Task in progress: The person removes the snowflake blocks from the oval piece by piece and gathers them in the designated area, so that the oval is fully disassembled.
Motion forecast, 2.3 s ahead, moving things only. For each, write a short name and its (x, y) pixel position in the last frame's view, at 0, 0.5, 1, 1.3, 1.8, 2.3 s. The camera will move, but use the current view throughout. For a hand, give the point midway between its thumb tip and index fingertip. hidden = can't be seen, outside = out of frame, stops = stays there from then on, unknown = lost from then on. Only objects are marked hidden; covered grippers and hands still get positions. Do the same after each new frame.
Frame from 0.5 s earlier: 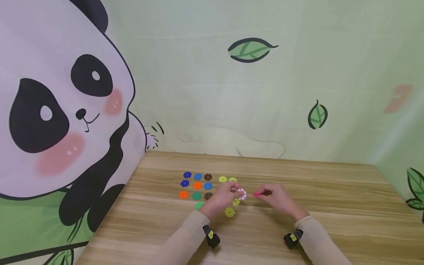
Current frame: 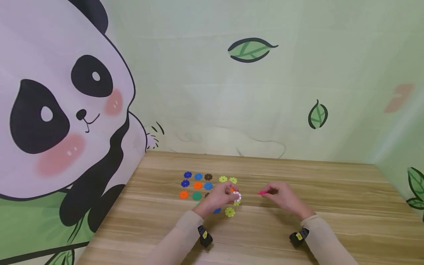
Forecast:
white snowflake block: (237, 197) (244, 209) (247, 213) stops
pink snowflake block: (264, 192) (265, 193) (265, 194) (263, 194) (259, 193) (255, 189)
left hand: (235, 190) (241, 202) (242, 209) stops
right hand: (255, 190) (257, 190) (256, 191) (255, 190) (251, 187) (248, 184)

